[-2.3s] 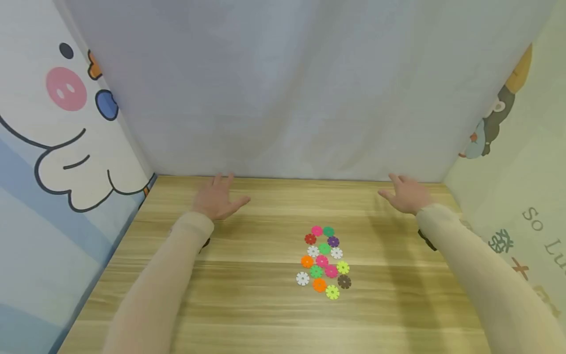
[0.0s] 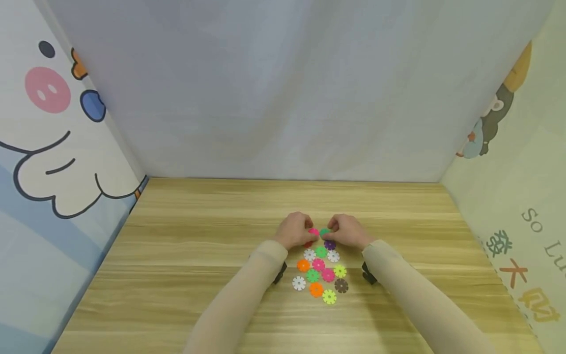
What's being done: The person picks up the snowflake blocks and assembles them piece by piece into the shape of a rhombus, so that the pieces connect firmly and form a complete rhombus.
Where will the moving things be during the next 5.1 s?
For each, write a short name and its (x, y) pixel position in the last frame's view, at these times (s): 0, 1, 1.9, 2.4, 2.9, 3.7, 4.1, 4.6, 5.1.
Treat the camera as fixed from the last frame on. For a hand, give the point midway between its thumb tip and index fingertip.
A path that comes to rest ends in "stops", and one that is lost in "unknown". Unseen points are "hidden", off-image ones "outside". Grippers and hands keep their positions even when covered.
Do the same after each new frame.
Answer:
pink snowflake block: (314, 232) (312, 229) (301, 227) (297, 224) (298, 226) (300, 228) (300, 228) (299, 230) (297, 232)
teal snowflake block: (325, 232) (326, 230) (325, 231) (319, 229) (312, 228) (309, 227) (308, 226) (306, 227) (302, 229)
left hand: (310, 229) (308, 227) (296, 222) (290, 220) (291, 221) (293, 223) stops
right hand: (320, 230) (320, 228) (320, 227) (314, 225) (309, 224) (305, 224) (304, 223) (301, 224) (299, 223)

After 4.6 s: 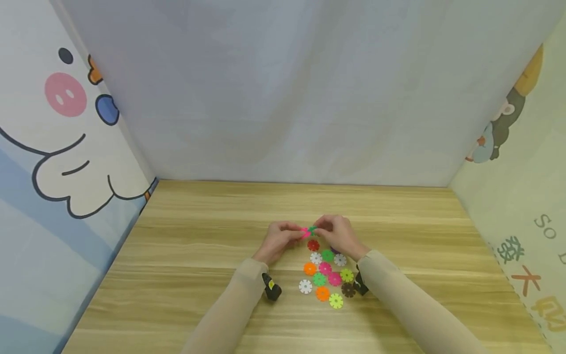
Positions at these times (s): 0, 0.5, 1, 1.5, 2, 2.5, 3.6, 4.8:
pink snowflake block: (306, 233) (304, 235) (299, 238) (294, 235) stops
red snowflake block: (313, 246) (313, 246) (313, 246) (313, 246) (312, 244) (312, 244) (314, 230) (310, 230)
right hand: (308, 226) (305, 225) (305, 228) (308, 238) (307, 241) (308, 239) (310, 226) (306, 228)

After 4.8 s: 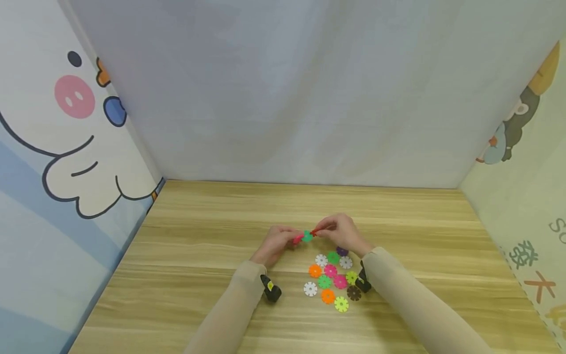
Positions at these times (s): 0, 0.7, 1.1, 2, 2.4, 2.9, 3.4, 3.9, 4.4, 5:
purple snowflake block: (342, 252) (342, 252) (342, 252) (342, 252) (342, 252) (342, 252) (341, 250) (341, 249) (342, 248) (336, 239)
right hand: (311, 229) (308, 229) (307, 228) (304, 229) (308, 228) (328, 240) (334, 245) (335, 244) (335, 242) (331, 232)

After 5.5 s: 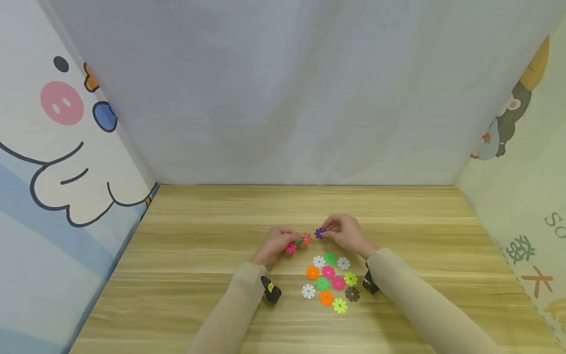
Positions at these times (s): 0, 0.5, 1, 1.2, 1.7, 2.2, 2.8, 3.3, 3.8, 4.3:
pink snowflake block: (291, 248) (290, 249) (289, 250) (289, 249) (288, 249) (288, 248) (290, 255) stops
purple snowflake block: (320, 233) (316, 234) (314, 235) (313, 235) (311, 236) (311, 236) (310, 235) stops
right hand: (317, 229) (313, 230) (311, 231) (310, 231) (308, 232) (307, 232) (305, 231) (305, 232) (304, 233) (319, 244)

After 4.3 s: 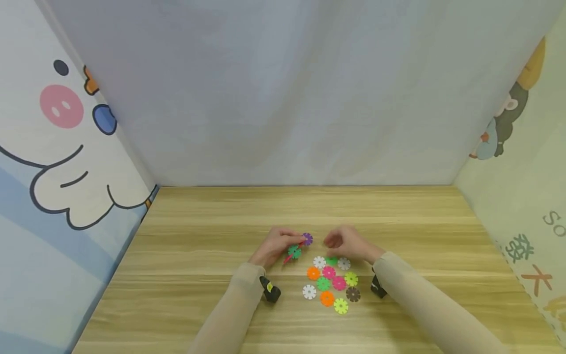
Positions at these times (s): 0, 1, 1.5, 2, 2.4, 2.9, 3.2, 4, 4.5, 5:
light green snowflake block: (332, 261) (330, 256) (330, 250) (324, 240) (322, 238) (317, 239) stops
right hand: (319, 245) (323, 252) (323, 242) (320, 234) (319, 233) (315, 235) stops

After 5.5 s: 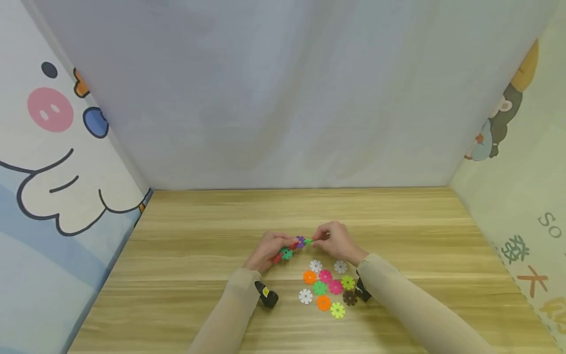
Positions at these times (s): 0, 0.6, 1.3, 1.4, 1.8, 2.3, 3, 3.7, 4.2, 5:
pink snowflake block: (277, 259) (276, 259) (281, 263) (281, 263) (284, 271) (283, 273) stops
teal snowflake block: (287, 254) (286, 254) (289, 256) (288, 257) (289, 262) (288, 264) stops
red snowflake block: (294, 246) (293, 247) (295, 249) (295, 249) (295, 253) (293, 255) stops
white snowflake block: (341, 266) (341, 266) (341, 266) (341, 266) (341, 266) (341, 266) (341, 266) (340, 266) (340, 263) (323, 245)
right hand: (307, 240) (307, 241) (306, 240) (305, 240) (302, 240) (301, 240) (309, 241) (333, 262) (332, 257) (319, 239)

